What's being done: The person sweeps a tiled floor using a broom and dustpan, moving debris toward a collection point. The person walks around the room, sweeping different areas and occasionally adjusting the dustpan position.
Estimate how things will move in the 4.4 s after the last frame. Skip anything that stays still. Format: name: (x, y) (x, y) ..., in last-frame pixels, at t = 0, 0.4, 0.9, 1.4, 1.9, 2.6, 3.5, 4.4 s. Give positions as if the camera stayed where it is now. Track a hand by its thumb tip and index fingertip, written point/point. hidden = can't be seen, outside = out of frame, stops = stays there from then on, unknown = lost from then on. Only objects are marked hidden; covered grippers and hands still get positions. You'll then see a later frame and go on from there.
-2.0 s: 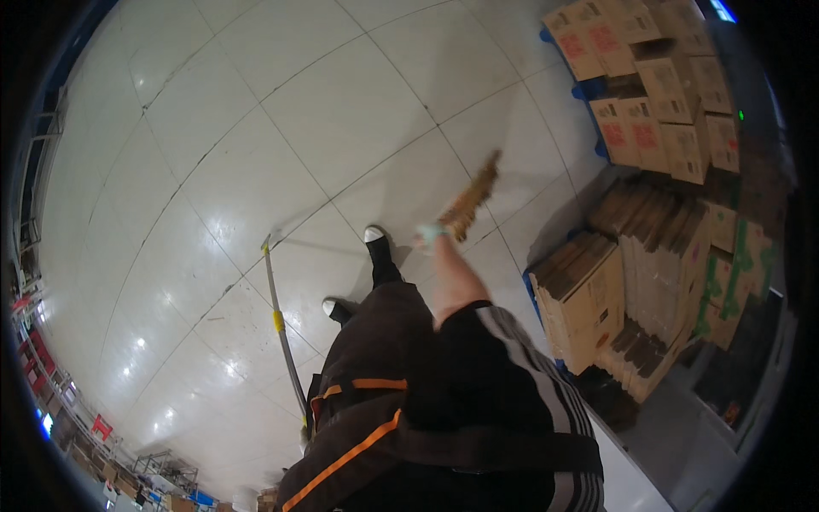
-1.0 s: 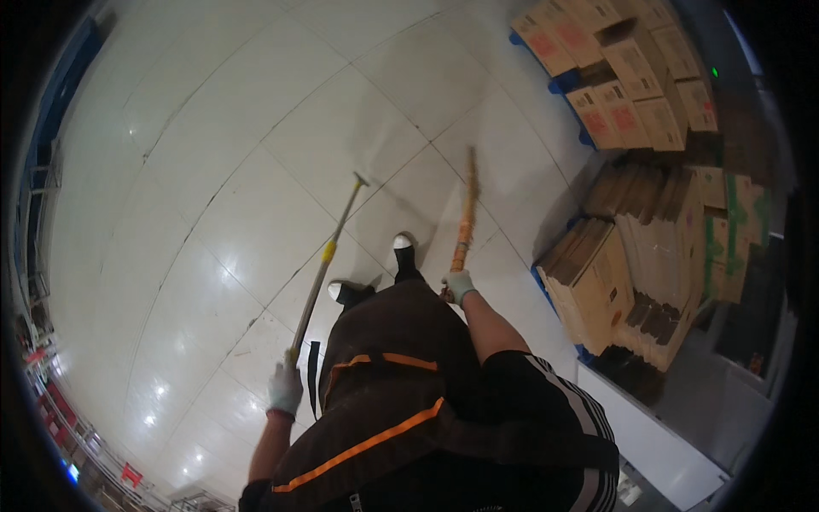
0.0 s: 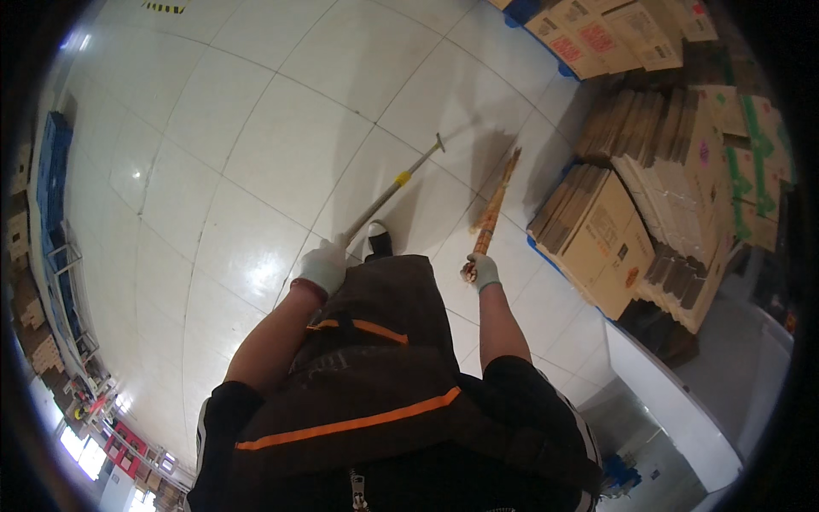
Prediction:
straw broom: (493, 212) (479, 214) (458, 220) (467, 226) (481, 144) (198, 215) (423, 19) (180, 230)
long-handled floor scraper with yellow grips: (394, 187) (325, 185) (328, 131) (332, 126) (284, 218) (248, 285) (227, 248) (226, 274)
left hand: (335, 257)/(338, 241) (245, 261)/(254, 243) (255, 139)/(266, 131) (249, 138)/(258, 128) (254, 327)/(246, 311) (277, 363)/(273, 360) (238, 322)/(242, 326) (266, 340)/(267, 344)
right hand: (469, 256)/(472, 260) (454, 253)/(458, 259) (428, 264)/(431, 270) (435, 255)/(438, 259) (453, 147)/(458, 150) (231, 237)/(235, 230) (404, 47)/(404, 50) (204, 252)/(207, 250)

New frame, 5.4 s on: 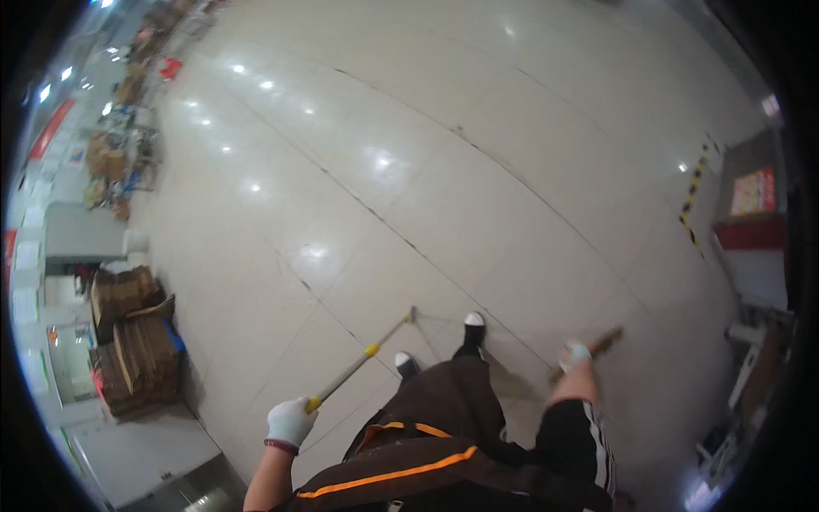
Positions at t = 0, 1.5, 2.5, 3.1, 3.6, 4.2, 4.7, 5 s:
straw broom: (594, 349) (598, 364) (520, 147) (638, 335) (672, 294) (658, 145) (475, 78) (538, 75)
long-handled floor scraper with yellow grips: (367, 355) (422, 279) (457, 196) (519, 153) (591, 138) (571, 132) (516, 126) (532, 105)
left hand: (318, 408)/(309, 404) (373, 336)/(362, 333) (388, 273)/(379, 257) (440, 175)/(438, 158) (559, 134)/(546, 119) (561, 175)/(545, 157) (506, 183)/(487, 171) (514, 145)/(497, 135)
right hand: (571, 341)/(566, 342) (627, 342)/(626, 345) (536, 244)/(547, 227) (615, 335)/(621, 340) (681, 288)/(682, 289) (633, 156)/(634, 159) (506, 114)/(505, 113) (578, 134)/(580, 123)

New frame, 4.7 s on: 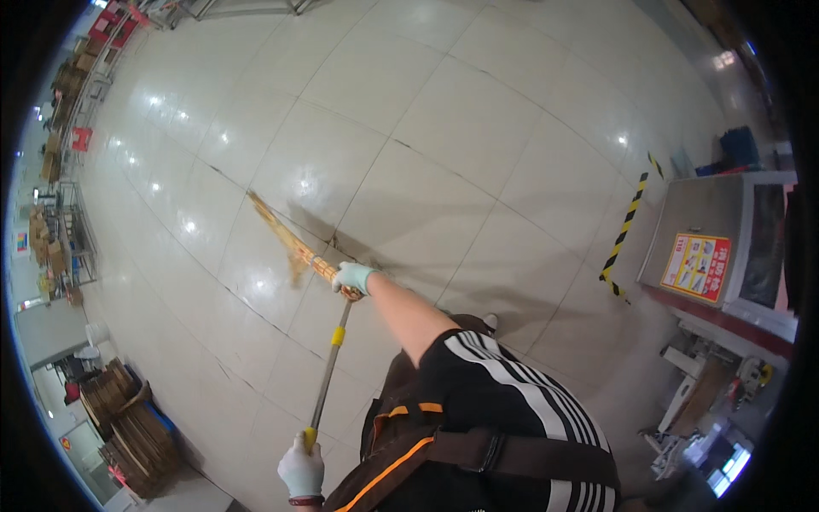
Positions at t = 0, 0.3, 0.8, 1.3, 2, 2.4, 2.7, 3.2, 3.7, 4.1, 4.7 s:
straw broom: (301, 250) (384, 197) (607, 235) (509, 115) (364, 117) (568, 124) (591, 154) (588, 149) (585, 147) (598, 146) (472, 73)
long-handled floor scraper with yellow grips: (337, 342) (349, 316) (380, 253) (381, 222) (361, 173) (403, 145) (421, 117) (476, 70) (490, 93) (503, 55) (430, 82)
left hand: (315, 447)/(303, 435) (312, 428)/(300, 414) (345, 369)/(329, 355) (345, 324)/(331, 314) (312, 281)/(300, 265) (362, 239)/(354, 223) (375, 183)/(368, 179) (436, 113)/(428, 110) (453, 137)/(441, 136) (462, 87)/(451, 86) (374, 129)/(363, 122)
right hand: (339, 290)/(341, 284) (430, 281)/(438, 253) (590, 242)/(594, 243) (480, 155)/(479, 159) (432, 169)/(428, 156) (549, 163)/(554, 165) (575, 183)/(579, 188) (579, 169)/(580, 175) (562, 161)/(563, 167) (577, 164)/(580, 169) (454, 104)/(455, 110)

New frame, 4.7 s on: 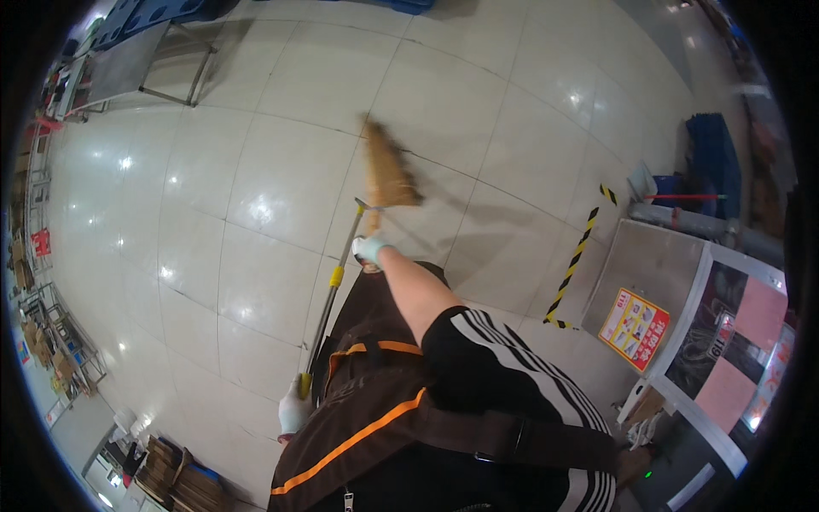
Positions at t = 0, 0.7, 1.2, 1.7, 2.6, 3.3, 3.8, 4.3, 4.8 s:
straw broom: (381, 192) (520, 206) (550, 242) (542, 238) (546, 248) (549, 255) (559, 284) (540, 156) (263, 190)
long-handled floor scraper with yellow grips: (335, 282) (400, 181) (437, 154) (456, 154) (541, 139) (560, 188) (548, 190) (367, 181) (270, 258)
left hand: (310, 390)/(298, 376) (314, 244)/(315, 224) (352, 196)/(351, 179) (375, 192)/(371, 176) (489, 134)/(479, 128) (518, 174)/(513, 166) (490, 185)/(485, 173) (329, 302)/(318, 292) (309, 348)/(304, 347)
right hand: (368, 247)/(371, 249) (488, 251)/(493, 253) (530, 269)/(531, 273) (510, 249)/(512, 255) (519, 271)/(519, 275) (522, 276)/(521, 279) (530, 293)/(531, 299) (506, 170)/(511, 174) (299, 216)/(303, 213)

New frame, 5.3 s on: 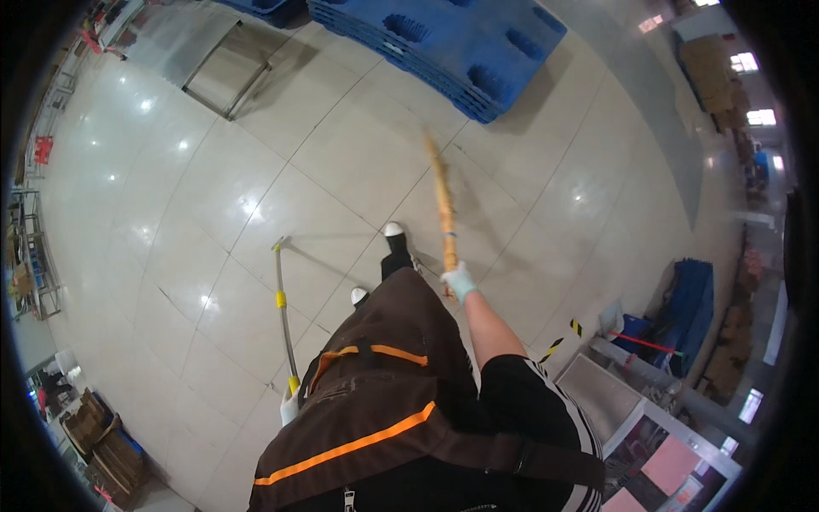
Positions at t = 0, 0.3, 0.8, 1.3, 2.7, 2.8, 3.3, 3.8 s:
straw broom: (445, 211) (512, 208) (352, 136) (232, 268) (241, 253) (259, 241) (293, 227) (293, 227)
long-handled floor scraper with yellow grips: (282, 305) (291, 286) (299, 289) (275, 338) (306, 358) (319, 355) (314, 341) (299, 339)
left hand: (297, 385)/(297, 382) (301, 378)/(300, 376) (335, 374)/(333, 375) (337, 390)/(338, 392) (365, 406)/(362, 408) (379, 401)/(377, 403) (365, 380)/(360, 385) (346, 378)/(339, 377)
right hand: (445, 276)/(454, 265) (480, 217)/(488, 222) (329, 172)/(328, 177) (274, 287)/(276, 278) (288, 263)/(284, 253) (299, 254)/(295, 246) (322, 243)/(325, 240) (325, 242)/(327, 240)

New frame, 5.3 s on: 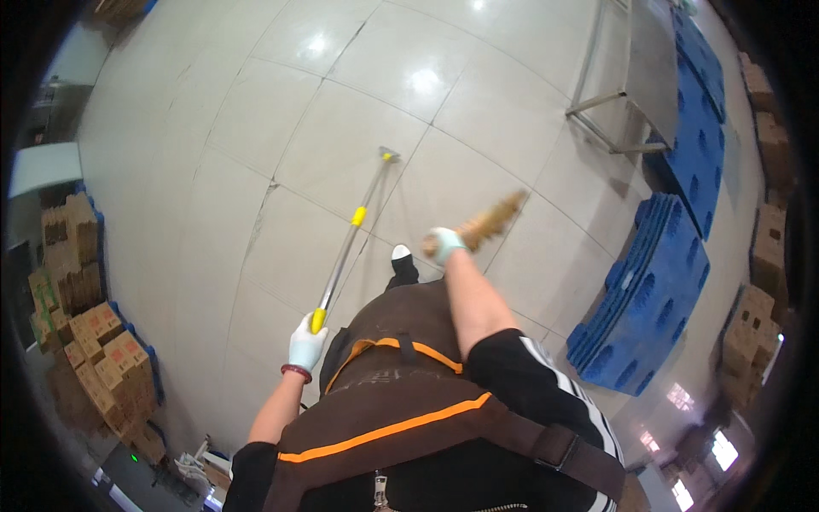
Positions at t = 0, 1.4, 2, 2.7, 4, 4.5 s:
straw broom: (473, 232) (616, 220) (478, 66) (477, 65) (367, 1) (429, 176)
long-handled floor scraper with yellow grips: (357, 221) (483, 162) (399, 86) (384, 106) (375, 117) (349, 177)
left hand: (330, 319)/(318, 303) (423, 264)/(408, 244) (384, 199)/(368, 190) (351, 203)/(338, 195) (487, 176)/(480, 184) (452, 165)/(448, 170)
right hand: (438, 240)/(438, 242) (587, 224)/(590, 229) (503, 140)/(503, 133) (443, 86)/(444, 93) (387, 29)/(390, 31) (462, 168)/(462, 165)

